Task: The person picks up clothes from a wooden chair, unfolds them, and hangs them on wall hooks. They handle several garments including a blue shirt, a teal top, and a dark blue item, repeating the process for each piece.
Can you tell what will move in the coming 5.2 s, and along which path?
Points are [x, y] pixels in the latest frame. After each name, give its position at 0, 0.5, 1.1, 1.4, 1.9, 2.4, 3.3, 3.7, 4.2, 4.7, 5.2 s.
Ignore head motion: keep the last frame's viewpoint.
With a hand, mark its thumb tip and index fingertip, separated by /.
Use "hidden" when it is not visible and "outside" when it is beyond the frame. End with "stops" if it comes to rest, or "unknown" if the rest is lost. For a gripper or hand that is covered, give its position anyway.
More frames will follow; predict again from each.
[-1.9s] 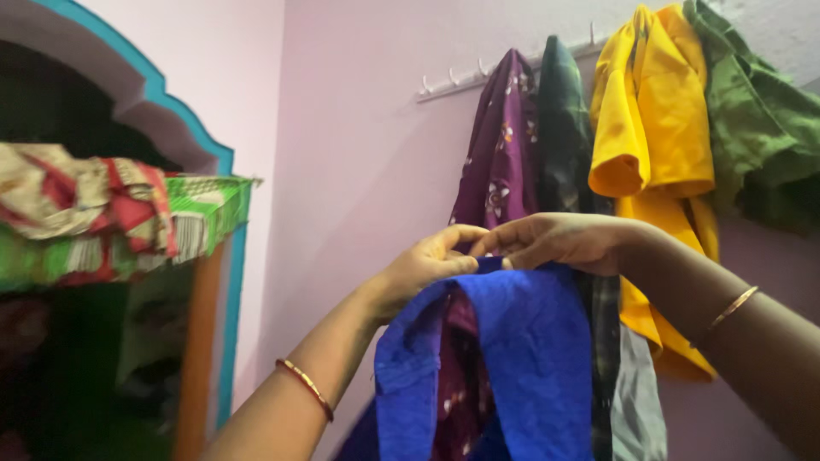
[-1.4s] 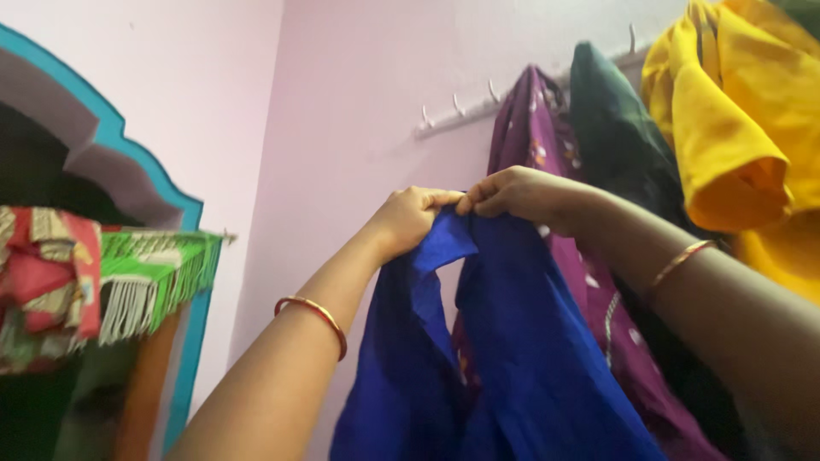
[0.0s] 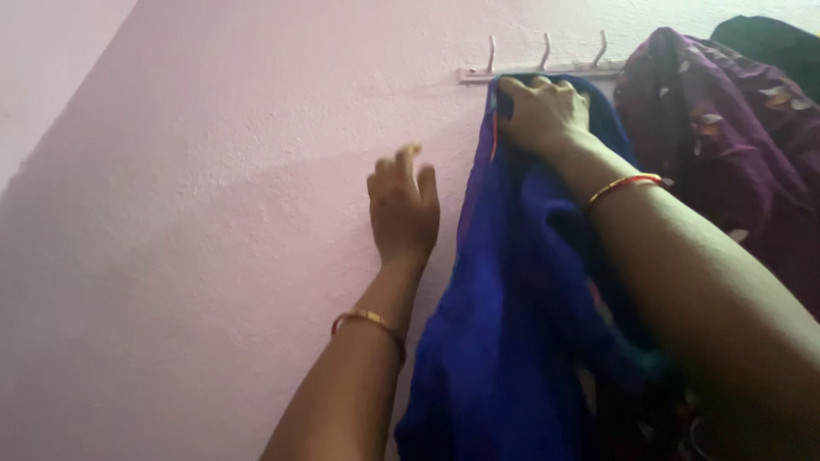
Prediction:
royal blue blouse: [525, 282] [511, 222] [517, 215] [492, 241] [571, 271] [571, 271] hidden hidden hidden hidden hidden
left hand: [428, 164]/[415, 143] [437, 202]/[427, 181] [436, 215]/[430, 203] [424, 222]/[427, 206] [579, 187]/[560, 112] outside unknown
right hand: [490, 120]/[501, 91] [483, 80]/[483, 43] [472, 57]/[479, 59] [473, 128]/[471, 110] [554, 174]/[572, 99] outside unknown

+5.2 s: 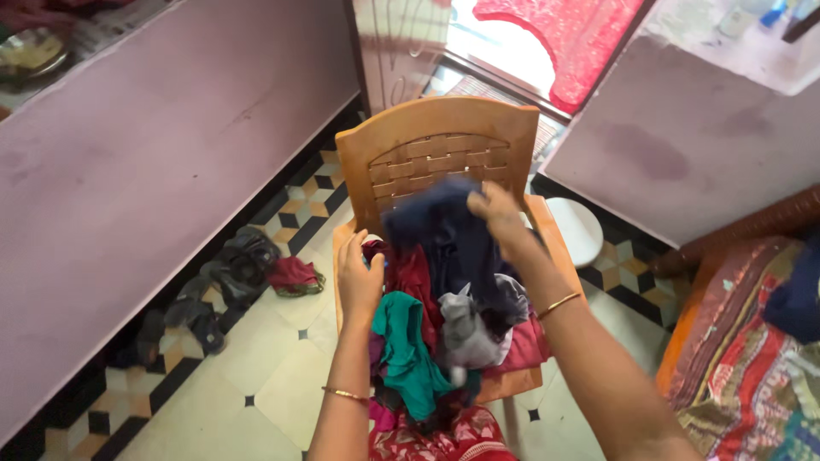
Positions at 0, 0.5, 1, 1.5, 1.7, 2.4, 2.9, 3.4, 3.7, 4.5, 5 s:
navy printed T-shirt: [448, 230] [481, 262] [484, 287] [469, 309] [430, 242] [481, 330] [497, 358] [497, 331] [443, 325] [481, 323] [488, 336]
left hand: [378, 255]/[362, 231] [384, 223]/[421, 212] [453, 280]/[447, 229] [444, 270]/[430, 236] [368, 193]/[359, 163] [451, 275]/[422, 248] [451, 276]/[449, 266] [420, 278]/[406, 272] [428, 253]/[423, 231] [521, 327]/[446, 250] [455, 303]/[437, 282]
right hand: [470, 201]/[470, 197] [522, 208]/[489, 154] [517, 211]/[501, 195] [512, 214]/[501, 202] [475, 296]/[459, 259] [486, 246]/[474, 251] [526, 250]/[520, 267] [606, 200]/[569, 201] [497, 277]/[499, 227] [496, 240]/[480, 243] [525, 263]/[503, 229]

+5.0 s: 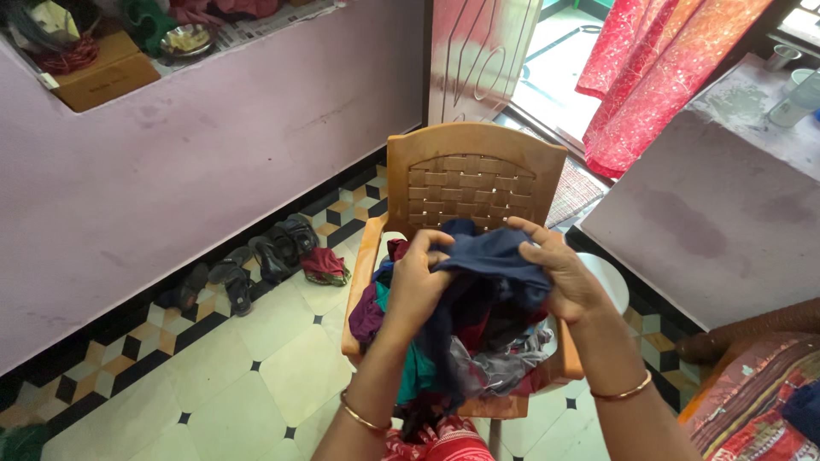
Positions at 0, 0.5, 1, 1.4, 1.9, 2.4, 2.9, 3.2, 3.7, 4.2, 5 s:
navy printed T-shirt: [480, 275] [458, 280] [466, 271] [481, 276] [488, 301] [502, 285] [511, 277] [541, 265] [507, 276] [510, 298] [462, 284]
left hand: [461, 266]/[450, 249] [451, 256]/[465, 269] [398, 233]/[428, 228] [369, 225]/[401, 228] [584, 313]/[614, 343] [638, 368]/[643, 391] [548, 335]/[535, 338] [537, 384]/[523, 288] [485, 270]/[481, 231] [506, 315]/[532, 283] [403, 237]/[407, 237]
right hand: [524, 244]/[513, 219] [484, 269]/[481, 263] [535, 236]/[517, 231] [598, 233]/[591, 233] [476, 258]/[465, 249] [476, 262]/[465, 247] [501, 248]/[492, 231] [527, 215]/[519, 196] [474, 263]/[471, 231] [480, 264]/[476, 229] [485, 279]/[475, 236]

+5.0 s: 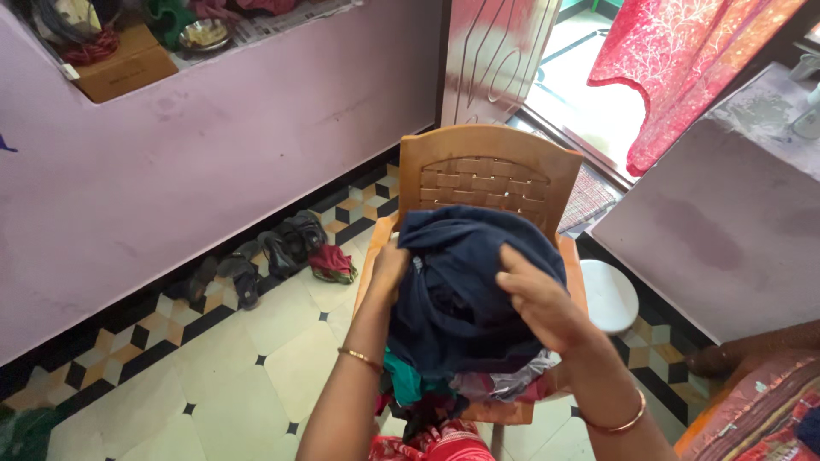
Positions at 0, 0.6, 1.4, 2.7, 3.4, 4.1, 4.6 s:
navy printed T-shirt: [471, 288] [502, 272] [522, 302] [578, 322] [505, 275] [457, 246] [450, 254]
left hand: [412, 238]/[415, 237] [408, 250]/[419, 247] [610, 349]/[615, 344] [563, 398]/[567, 401] [326, 252]/[330, 263] [462, 187]/[511, 189] [347, 164]/[382, 173]
right hand: [496, 285]/[487, 240] [622, 239]/[623, 217] [493, 275]/[488, 263] [541, 214]/[549, 197] [640, 201]/[642, 195] [489, 302]/[489, 264] [532, 250]/[530, 251]

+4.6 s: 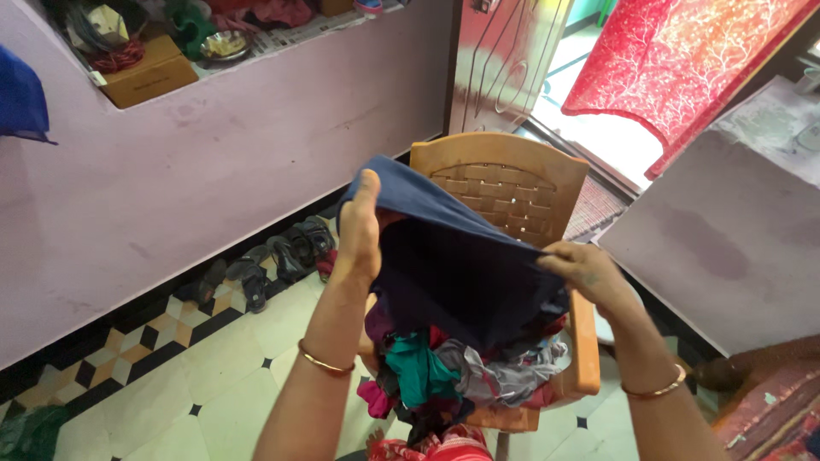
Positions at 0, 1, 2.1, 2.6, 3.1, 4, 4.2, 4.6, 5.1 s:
navy printed T-shirt: [461, 262] [493, 238] [566, 246] [484, 258] [471, 276] [471, 309] [484, 302] [437, 294] [265, 304]
left hand: [365, 173]/[398, 183] [414, 203]/[416, 188] [533, 293]/[503, 220] [470, 168]/[486, 168] [387, 234]/[393, 243] [499, 255]/[489, 236] [490, 237]/[482, 218] [431, 262]/[430, 229] [186, 265]/[201, 249]
right hand: [542, 262]/[540, 264] [658, 152]/[640, 155] [630, 146]/[618, 126] [519, 278]/[513, 262] [551, 252]/[516, 250] [524, 246]/[510, 254] [526, 236]/[527, 239] [449, 239]/[437, 238] [252, 233]/[253, 225]

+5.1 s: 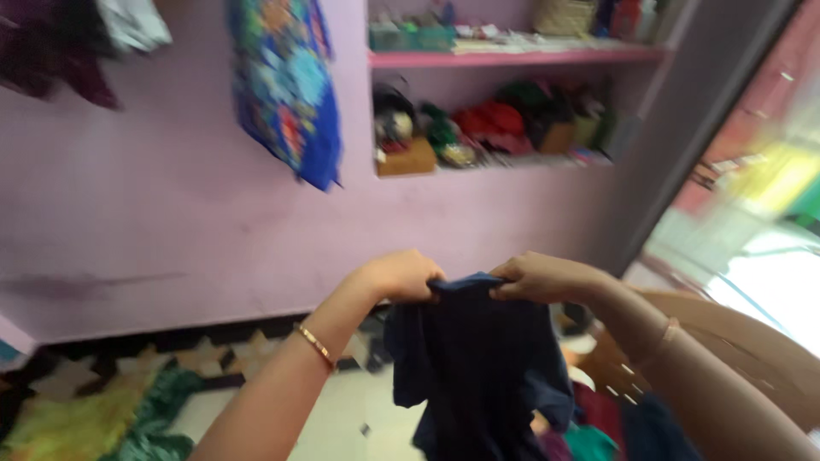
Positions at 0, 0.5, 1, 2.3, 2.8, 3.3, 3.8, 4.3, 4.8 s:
navy printed T-shirt: [484, 365] [237, 217] [82, 50] outside outside outside outside outside outside
left hand: [435, 303]/[443, 293] [175, 120]/[180, 114] outside outside outside outside outside outside outside
right hand: [502, 300]/[493, 291] [207, 123]/[212, 123] outside outside outside outside outside outside outside

